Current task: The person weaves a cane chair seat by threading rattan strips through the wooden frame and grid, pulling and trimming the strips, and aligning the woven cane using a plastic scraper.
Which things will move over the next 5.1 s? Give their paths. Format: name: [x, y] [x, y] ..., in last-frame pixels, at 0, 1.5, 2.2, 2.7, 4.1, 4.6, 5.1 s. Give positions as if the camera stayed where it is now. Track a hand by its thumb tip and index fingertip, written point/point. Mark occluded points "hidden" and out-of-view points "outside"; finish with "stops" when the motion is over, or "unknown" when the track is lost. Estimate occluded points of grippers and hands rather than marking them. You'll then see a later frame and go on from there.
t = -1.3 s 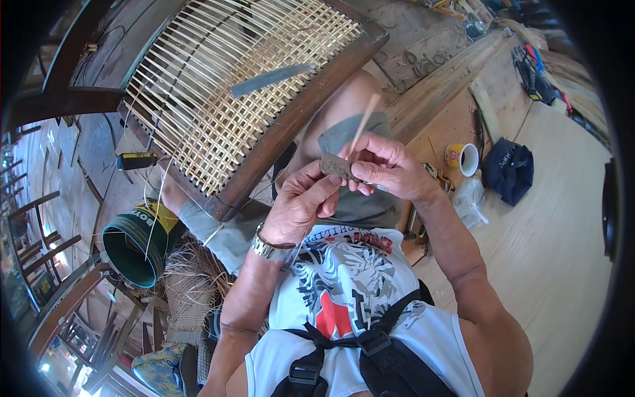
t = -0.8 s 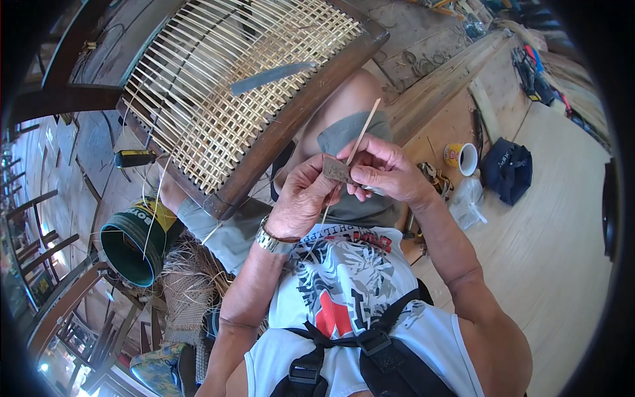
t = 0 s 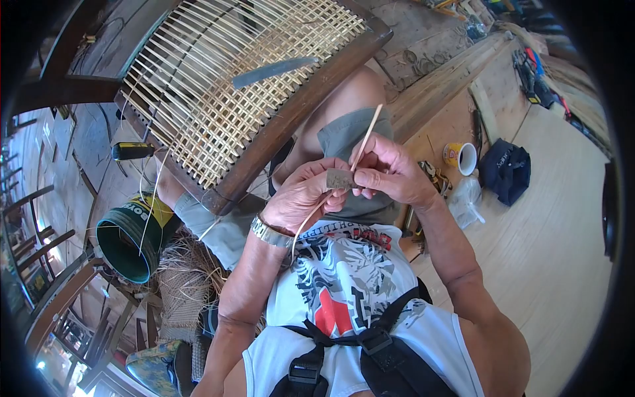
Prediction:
long pale rattan strip: [349, 175] [348, 162] [312, 145] [250, 173] [303, 173] [345, 137] [347, 137]
long thin metal weaving rod: [179, 64] [179, 64] [179, 64] [179, 64] [189, 101] [180, 136] [173, 154]
left hand: [341, 176]/[348, 179] [339, 174]/[338, 177] [315, 170]/[309, 164] [124, 161]/[126, 162] [121, 226]/[126, 230] [109, 270]/[112, 270] [86, 284]/[79, 284]
right hand: [361, 168]/[359, 160] [397, 190]/[405, 185] [323, 45]/[313, 39] [202, 56]/[200, 55] outside outside outside

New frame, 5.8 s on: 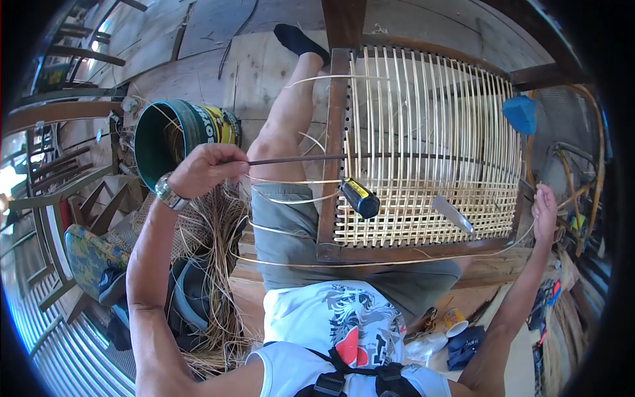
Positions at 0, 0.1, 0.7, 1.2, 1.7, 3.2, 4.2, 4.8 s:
long pale rattan strip: [427, 260] [426, 260] [434, 258] [394, 267] [344, 258] [334, 255] [324, 255] [327, 257]
long thin metal weaving rod: [382, 155] [380, 155] [369, 152] [310, 151] [298, 149] [291, 147] [282, 143] [279, 139]
left hand: [245, 167]/[245, 170] [225, 166]/[225, 169] [218, 165]/[220, 156] [276, 159]/[273, 151] [274, 149]/[288, 152] [271, 144]/[280, 151] [276, 144]/[284, 148] [276, 145]/[284, 144]
right hand: [540, 191]/[538, 185] [541, 191]/[538, 185] [550, 193]/[550, 189] [324, 138]/[325, 137] [299, 142]/[304, 138] [295, 144]/[299, 139] [291, 149]/[293, 139] [292, 143]/[297, 141]

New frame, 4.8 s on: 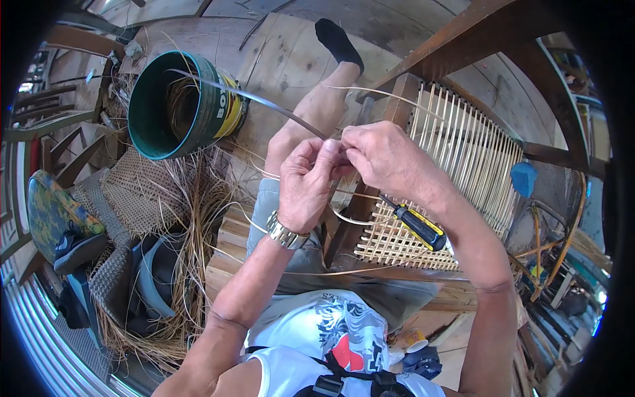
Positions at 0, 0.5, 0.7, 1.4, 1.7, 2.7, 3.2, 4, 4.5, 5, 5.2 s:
long pale rattan strip: [362, 271] [363, 271] [364, 272] [369, 274] [380, 275] [401, 267] [421, 206] [399, 196] [415, 201] [456, 222] [456, 222]
long thin metal weaving rod: [325, 138] [339, 150] [342, 152] [348, 150] [353, 148] [358, 144] [440, 188] [443, 195] [453, 190] [470, 200] [479, 207]
left hand: [334, 145]/[340, 147] [339, 154]/[339, 141] [341, 153]/[331, 138] [313, 140]/[320, 126] [308, 155]/[307, 143] [371, 131]/[360, 136] [346, 155]/[346, 150] [377, 183]/[355, 179] [361, 176]/[355, 162] [355, 172]/[354, 162] [358, 167]/[353, 163]
right hand: [352, 149]/[354, 149] [368, 120]/[361, 117] [362, 150]/[358, 153] [359, 154]/[358, 157] [363, 152]/[357, 153] [364, 152]/[363, 154] [523, 210]/[521, 202] [520, 235]/[519, 238] [515, 239]/[511, 244] stops

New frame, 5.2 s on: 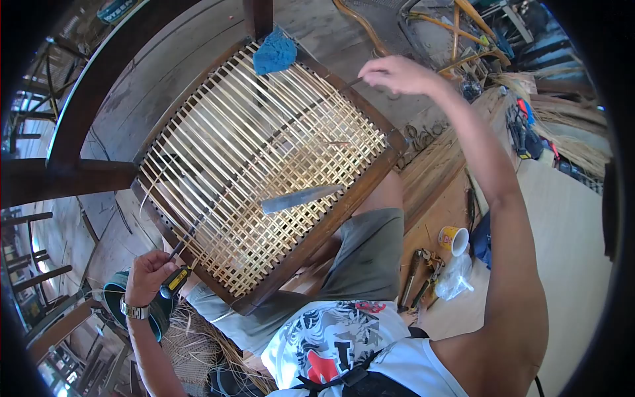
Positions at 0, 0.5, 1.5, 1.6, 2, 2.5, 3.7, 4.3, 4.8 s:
long pale rattan strip: [273, 179] [351, 89] [362, 82] [378, 78] [351, 93] [272, 162] [273, 164] [240, 196] [237, 197]
long thin metal weaving rod: [263, 148] [251, 159] stops
left hand: [173, 265]/[172, 263] [102, 272]/[90, 261] [378, 79]/[365, 78] [379, 74]/[369, 80] [396, 154]/[407, 145] [173, 290]/[161, 278] [154, 300]/[157, 304] [133, 312]/[133, 328] [117, 324]/[119, 329]
right hand: [371, 76]/[377, 79] [381, 83]/[381, 85] [386, 73]/[382, 69] [387, 73]/[383, 69] [377, 67]/[373, 65] [371, 70]/[357, 55] [421, 64]/[423, 61] [385, 70]/[394, 70] [354, 84]/[360, 88]

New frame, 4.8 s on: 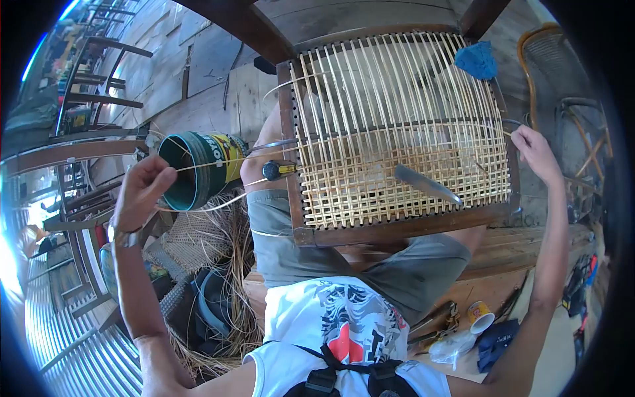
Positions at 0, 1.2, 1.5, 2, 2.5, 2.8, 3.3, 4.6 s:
long pale rattan strip: [377, 144] [419, 145] [430, 142] [403, 142] [406, 141] [404, 140] [402, 140] [399, 132]
left hand: [172, 171]/[169, 177] [270, 38]/[307, 53] [294, 129]/[293, 117] [311, 88]/[325, 110] [313, 93]/[323, 126] [320, 122]/[304, 152] [335, 130]/[309, 136] [204, 148]/[193, 139]
right hand: [516, 135]/[516, 142] [529, 137]/[527, 131] [534, 153]/[532, 147] [553, 153]/[556, 160] [518, 132]/[524, 144] [546, 143]/[547, 146] [522, 130]/[527, 139] [535, 137]/[542, 129]

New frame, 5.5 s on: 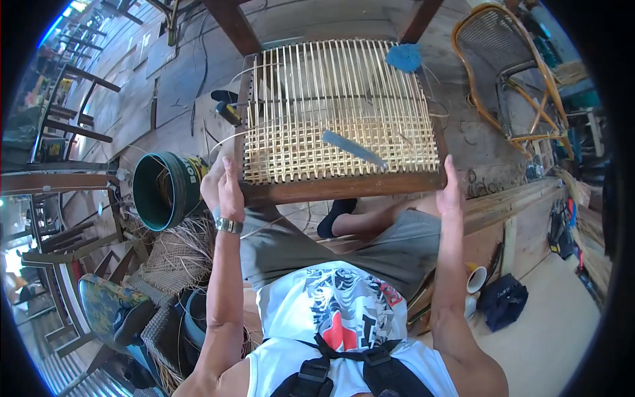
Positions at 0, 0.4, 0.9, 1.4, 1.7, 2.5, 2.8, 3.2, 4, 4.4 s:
left hand: [233, 155]/[242, 162] [203, 142]/[200, 137] [232, 128]/[232, 126] [233, 126]/[229, 122] [235, 119]/[232, 112] [233, 135]/[230, 118] [233, 136]/[231, 118] [233, 137]/[228, 122] [234, 140]/[228, 128] [239, 146]/[228, 132]
right hand: [457, 159]/[443, 156] [466, 121]/[470, 114] [479, 108]/[485, 111] [465, 284]/[466, 284] [425, 302]/[426, 304] [442, 309]/[439, 311] [404, 330]/[415, 330] [415, 305]/[423, 304] [394, 299]/[400, 300] [391, 298]/[396, 297]

